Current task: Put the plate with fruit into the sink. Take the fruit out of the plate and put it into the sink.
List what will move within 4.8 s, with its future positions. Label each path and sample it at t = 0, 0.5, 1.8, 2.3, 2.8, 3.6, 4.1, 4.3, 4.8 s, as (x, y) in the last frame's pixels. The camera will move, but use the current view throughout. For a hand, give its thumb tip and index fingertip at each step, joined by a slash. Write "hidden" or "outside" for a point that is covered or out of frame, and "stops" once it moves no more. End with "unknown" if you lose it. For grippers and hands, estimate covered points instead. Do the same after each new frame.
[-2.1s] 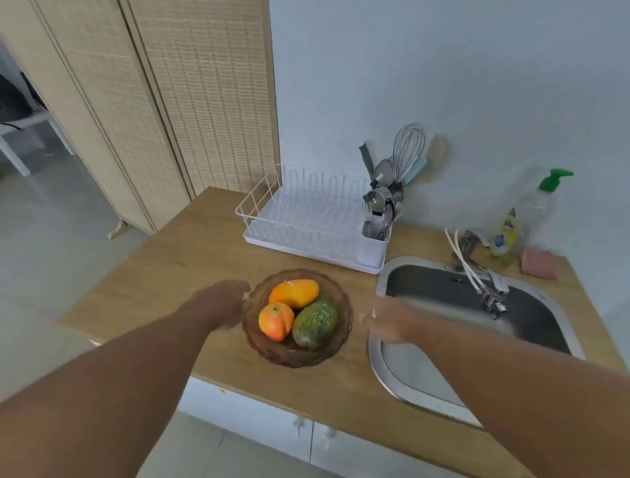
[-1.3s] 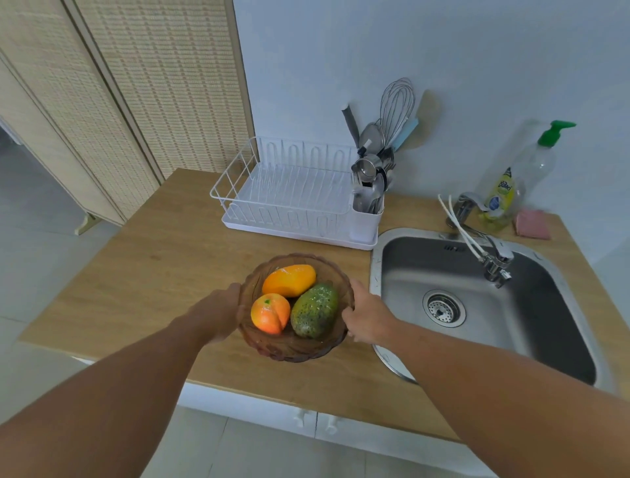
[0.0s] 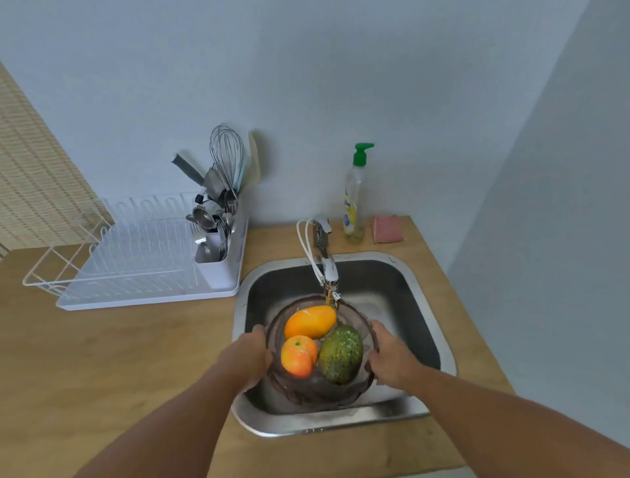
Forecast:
yellow mango: (311, 321) (319, 323) (309, 330) (308, 327) (366, 303) (373, 312) stops
orange-red peach: (299, 356) (305, 349) (297, 348) (297, 348) (297, 348) (296, 354) (293, 347) (312, 323) (389, 332)
green avocado: (341, 354) (342, 356) (328, 368) stops
left hand: (273, 345)/(269, 336) (283, 345)/(281, 327) (288, 331)/(284, 338) (297, 330)/(289, 325) (361, 311)/(352, 304) (309, 319)/(299, 311) (300, 349)/(288, 342) (321, 330)/(308, 311) (396, 338)/(385, 325)
right hand: (374, 349)/(360, 325) (367, 357)/(370, 345) (334, 319)/(333, 322) (322, 321)/(328, 324) (380, 302)/(380, 293) (361, 307)/(357, 302) (301, 345)/(297, 350) (321, 324)/(314, 320) (400, 334)/(393, 330)

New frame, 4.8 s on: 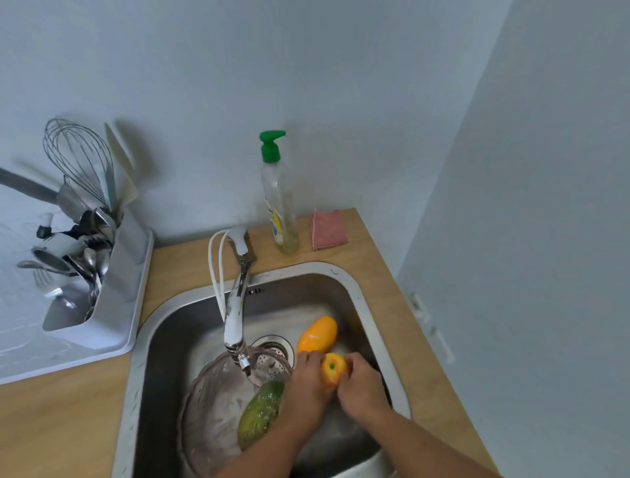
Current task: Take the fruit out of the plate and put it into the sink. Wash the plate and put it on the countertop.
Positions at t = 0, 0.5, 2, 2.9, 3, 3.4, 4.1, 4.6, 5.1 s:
brown glass plate: (239, 414) (239, 414) (239, 414) (249, 416) (245, 407) (239, 396) (272, 385) (267, 390) (259, 395)
green avocado: (261, 415) (261, 415) (333, 424) (344, 412) stops
left hand: (340, 376)/(329, 358) (332, 393)/(319, 366) (342, 420)/(329, 412) (203, 442)/(186, 441) (201, 446)/(185, 439) (195, 438)/(191, 429) (231, 420)/(223, 408) (222, 435)/(219, 418) (216, 436)/(213, 423)
right hand: (345, 372)/(337, 367) (343, 378)/(344, 351) (335, 396)/(343, 397) (289, 399)/(290, 398) (290, 381)/(290, 382) (246, 254)/(239, 258) (245, 421)/(238, 395) (240, 396)/(244, 351) (206, 383)/(211, 339)

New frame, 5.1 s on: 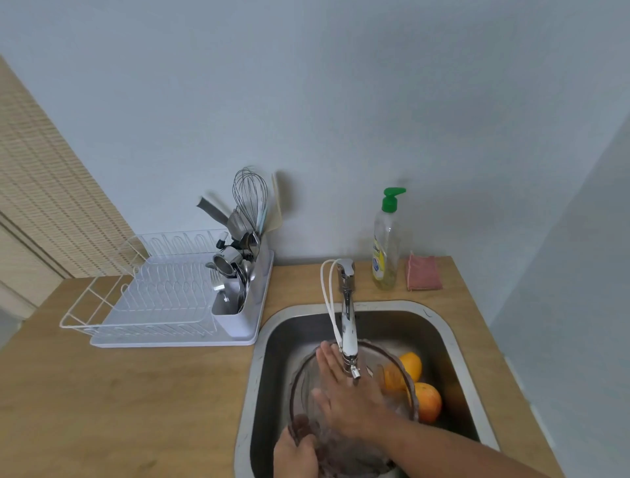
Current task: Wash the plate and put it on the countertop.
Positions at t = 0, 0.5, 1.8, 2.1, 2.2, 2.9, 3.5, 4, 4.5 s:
brown glass plate: (353, 409) (349, 405) (345, 408) (346, 418) (344, 426) (337, 420) (245, 422) (111, 444) (100, 438)
left hand: (318, 432)/(314, 421) (311, 426)/(312, 423) (298, 412)/(310, 429) (284, 412)/(303, 421) (279, 414)/(291, 423) (295, 405)/(281, 404) (177, 444)/(175, 417) (41, 474)/(53, 456) outside/(133, 477)
right hand: (315, 384)/(319, 349) (336, 445)/(333, 405) (384, 368)/(386, 365) (303, 411)/(295, 388) (304, 381)/(301, 371) (384, 441)/(367, 401) (311, 432)/(302, 409) (171, 419)/(172, 417) (228, 459)/(224, 456)

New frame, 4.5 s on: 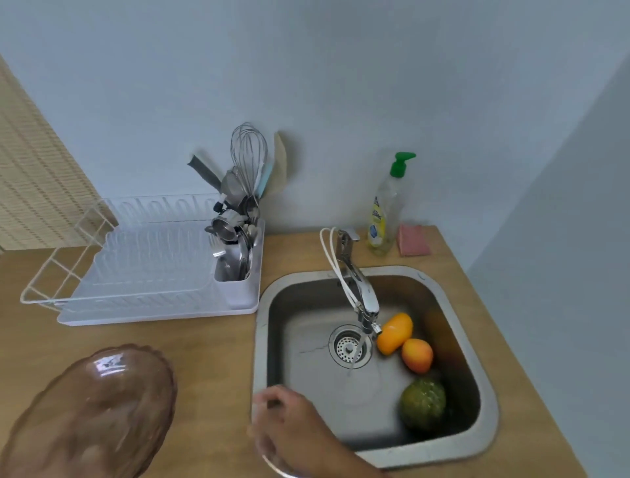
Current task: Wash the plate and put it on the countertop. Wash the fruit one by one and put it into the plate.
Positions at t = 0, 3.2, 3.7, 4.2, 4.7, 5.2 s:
brown glass plate: (93, 419) (117, 396) stops
yellow mango: (395, 333) (346, 356) (347, 386) (358, 384) (120, 377) (92, 396)
right hand: (259, 420)/(253, 418) (354, 360)/(355, 342) (364, 366)/(360, 384) (378, 374)/(372, 385) (145, 355)/(146, 345) (114, 378)/(114, 359)

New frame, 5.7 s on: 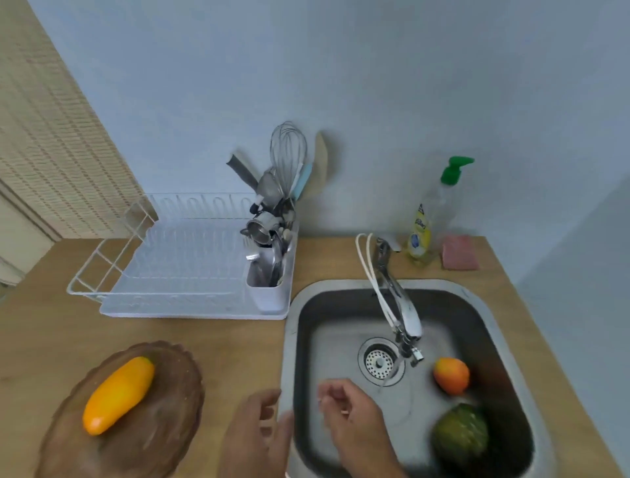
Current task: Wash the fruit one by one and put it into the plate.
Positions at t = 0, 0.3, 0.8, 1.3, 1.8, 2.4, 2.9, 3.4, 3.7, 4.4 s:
orange-red peach: (451, 376) (451, 376) (436, 367) (391, 383) (375, 364) (369, 356) (401, 360) (397, 380) (390, 373) (371, 408)
left hand: (293, 421)/(289, 394) (425, 410)/(425, 399) (419, 360)/(425, 374) (383, 355)/(405, 357) (358, 350)/(386, 362) (381, 341)/(380, 349) (395, 358)/(388, 343) (390, 366)/(389, 346) (400, 383)/(384, 350) (369, 396)/(357, 387)
right hand: (322, 402)/(314, 393) (448, 371)/(443, 358) (429, 373)/(436, 352) (378, 351)/(384, 363) (384, 362)/(381, 348) (386, 357)/(374, 348) (393, 334)/(383, 339) (393, 353)/(383, 360) (394, 348)/(384, 354) (379, 384)/(378, 406)

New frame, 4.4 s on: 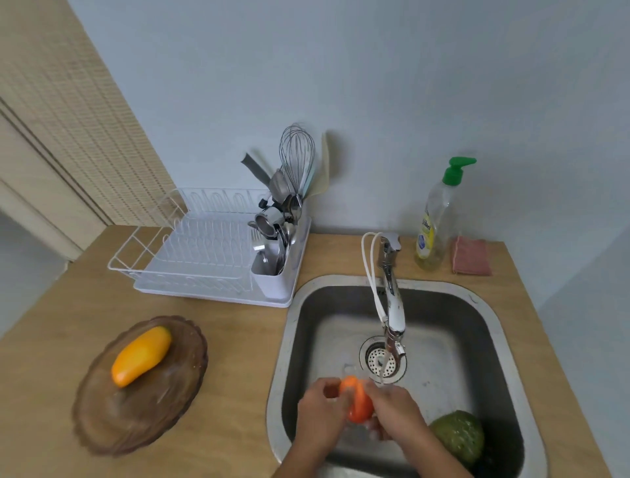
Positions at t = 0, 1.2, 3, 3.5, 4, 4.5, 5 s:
orange-red peach: (355, 399) (84, 410) hidden hidden hidden (140, 382) (140, 382)
green avocado: (456, 439) hidden (386, 380) (393, 367) (381, 352) (389, 383) (380, 367)
left hand: (352, 387)/(343, 377) (118, 418)/(80, 417) (402, 354)/(431, 366) (369, 353)/(380, 348) (365, 357)/(368, 358) (364, 364)/(401, 374) (398, 377)/(375, 352)
right hand: (364, 377)/(362, 398) (111, 393)/(123, 377) (390, 327)/(381, 340) (382, 335)/(378, 341) (367, 363)/(370, 349) (390, 353)/(382, 352) (387, 351)/(381, 345)

